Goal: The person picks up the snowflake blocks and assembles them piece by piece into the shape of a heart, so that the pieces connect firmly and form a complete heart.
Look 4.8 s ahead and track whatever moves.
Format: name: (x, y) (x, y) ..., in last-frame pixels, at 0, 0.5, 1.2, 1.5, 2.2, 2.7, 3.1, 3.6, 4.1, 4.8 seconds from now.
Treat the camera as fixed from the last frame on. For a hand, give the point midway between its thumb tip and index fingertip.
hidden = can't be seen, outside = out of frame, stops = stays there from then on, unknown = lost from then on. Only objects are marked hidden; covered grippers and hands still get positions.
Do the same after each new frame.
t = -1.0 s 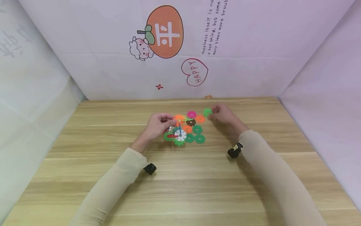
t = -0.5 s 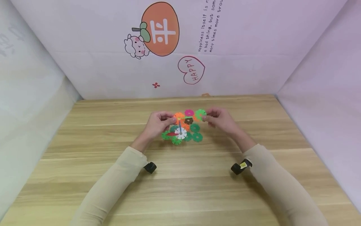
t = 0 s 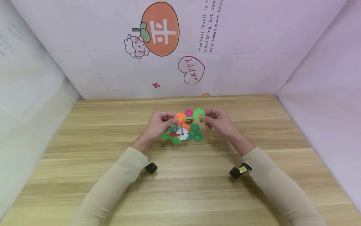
multicolored snowflake block chain: (182, 127) (180, 126) (183, 125) (182, 124) (179, 121) (183, 112) (186, 107) stops
light green snowflake block: (199, 114) (198, 114) (197, 115) (197, 115) (195, 123) (197, 118) stops
left hand: (182, 120) (180, 119) (182, 119) (182, 118) (184, 114) (177, 111) (179, 138) (182, 141) (182, 141) (180, 145)

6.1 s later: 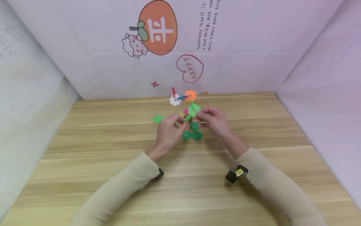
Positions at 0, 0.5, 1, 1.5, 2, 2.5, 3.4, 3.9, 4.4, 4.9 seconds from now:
multicolored snowflake block chain: (183, 98) (183, 97) (182, 97) (181, 96) (182, 95) (194, 90) (195, 95) (197, 95) (192, 94) (189, 96)
light green snowflake block: (194, 110) (195, 110) (193, 111) (191, 111) (191, 110) (200, 106) (203, 110) (204, 110) (200, 111) (197, 112)
light green snowflake block: (187, 119) (188, 118) (188, 118) (187, 117) (186, 117) (194, 112) (198, 116) (198, 116) (193, 117) (191, 119)
dark green snowflake block: (187, 135) (187, 135) (187, 135) (187, 135) (187, 135) (187, 135) (187, 136) (185, 134) (182, 127) (184, 125)
left hand: (190, 123) (190, 122) (191, 121) (189, 121) (189, 120) (189, 132) (189, 136) (187, 133) (184, 126) (186, 125)
right hand: (201, 114) (201, 113) (201, 114) (199, 115) (199, 113) (208, 109) (210, 112) (211, 112) (207, 113) (205, 115)

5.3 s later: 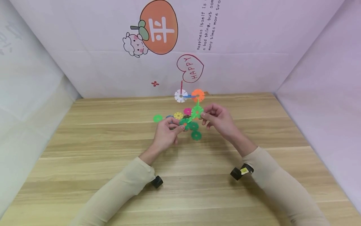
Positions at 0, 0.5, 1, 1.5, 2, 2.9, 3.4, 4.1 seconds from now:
light green snowflake block: (197, 112) (196, 113) (197, 111) (197, 111) (196, 107) (198, 102) stops
light green snowflake block: (191, 119) (191, 120) (192, 119) (192, 118) (192, 115) (197, 111) (199, 111) (200, 112)
dark green snowflake block: (185, 124) (186, 125) (187, 124) (188, 123) (188, 121) (195, 118) (198, 117) (199, 119)
left hand: (186, 126) (187, 126) (188, 125) (188, 124) (189, 122) (181, 127) (170, 132) (170, 131)
right hand: (205, 115) (204, 116) (205, 114) (205, 113) (199, 119) (202, 118) (205, 118) (206, 119)

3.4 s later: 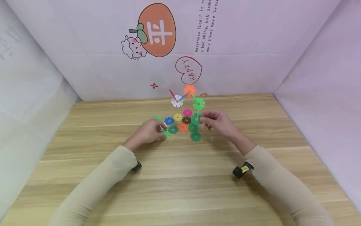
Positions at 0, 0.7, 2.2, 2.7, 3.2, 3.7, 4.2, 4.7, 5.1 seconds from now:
light green snowflake block: (198, 112) (199, 114) (189, 110) (190, 112) (192, 112) (195, 114) stops
dark green snowflake block: (197, 119) (198, 120) (187, 116) (186, 118) (190, 118) (193, 120) stops
light green snowflake block: (166, 134) (165, 132) (183, 123) (182, 124) (188, 125) (192, 128) stops
left hand: (170, 133) (169, 133) (185, 127) (186, 127) (182, 128) (160, 116) (160, 119) (159, 120) (155, 118)
right hand: (203, 119) (205, 120) (195, 118) (195, 120) (198, 119) (201, 121) stops

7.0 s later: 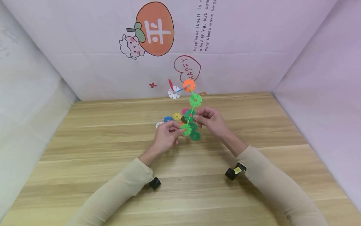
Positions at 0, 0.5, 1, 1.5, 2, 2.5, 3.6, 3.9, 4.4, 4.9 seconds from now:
multicolored snowflake block chain: (182, 89) (178, 92) (179, 92) (185, 90) (196, 89) (200, 90) (198, 87) (199, 82) (203, 81) (202, 80)
light green snowflake block: (196, 100) (193, 101) (195, 101) (199, 100) (211, 98) (216, 99) (212, 97) (212, 94) stops
light green snowflake block: (192, 109) (192, 109) (193, 109) (197, 108) (209, 106) (214, 107) (210, 105) (208, 101) stops
dark green snowflake block: (190, 116) (189, 116) (191, 116) (195, 115) (207, 113) (211, 114) (207, 112) (204, 107) stops
light green snowflake block: (188, 122) (189, 123) (191, 124) (194, 122) (206, 120) (211, 121) (206, 119) (201, 114) stops
light green snowflake block: (186, 130) (187, 131) (190, 132) (191, 130) (204, 127) (209, 128) (204, 126) (198, 121) stops
dark green snowflake block: (195, 136) (195, 136) (195, 136) (195, 136) (195, 136) (196, 136) (192, 134) (191, 128) stops
left hand: (187, 131) (187, 131) (190, 132) (192, 132) (196, 137) (200, 137) (194, 135) (192, 133) stops
right hand: (198, 117) (198, 117) (199, 118) (203, 117) (215, 115) (219, 115) (215, 113) (211, 110) stops

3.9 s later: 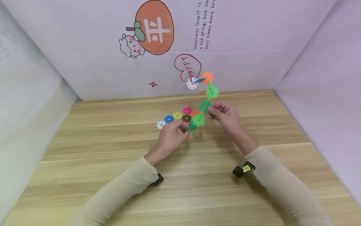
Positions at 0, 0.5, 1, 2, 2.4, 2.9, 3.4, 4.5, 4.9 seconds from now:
multicolored snowflake block chain: (200, 80) (203, 79) (202, 78) (201, 78) (200, 80) (200, 81) (203, 81) (193, 85) (194, 86)
light green snowflake block: (213, 92) (214, 92) (214, 91) (213, 91) (211, 92) (210, 94) (212, 94) (207, 96) (208, 98)
dark green snowflake block: (205, 106) (205, 105) (205, 104) (204, 104) (203, 106) (201, 107) (202, 107) (201, 111) (201, 113)
light green snowflake block: (201, 113) (201, 112) (201, 111) (200, 111) (199, 112) (197, 113) (197, 113) (198, 119) (200, 120)
light green snowflake block: (199, 120) (197, 118) (197, 118) (196, 118) (195, 119) (193, 120) (192, 119) (195, 126) (196, 128)
dark green snowflake block: (191, 127) (191, 126) (191, 126) (191, 125) (190, 126) hidden hidden (192, 134) (194, 137)
left hand: (192, 132) (192, 130) (192, 130) (192, 130) (193, 130) (191, 128) (191, 127) (188, 91) (191, 91)

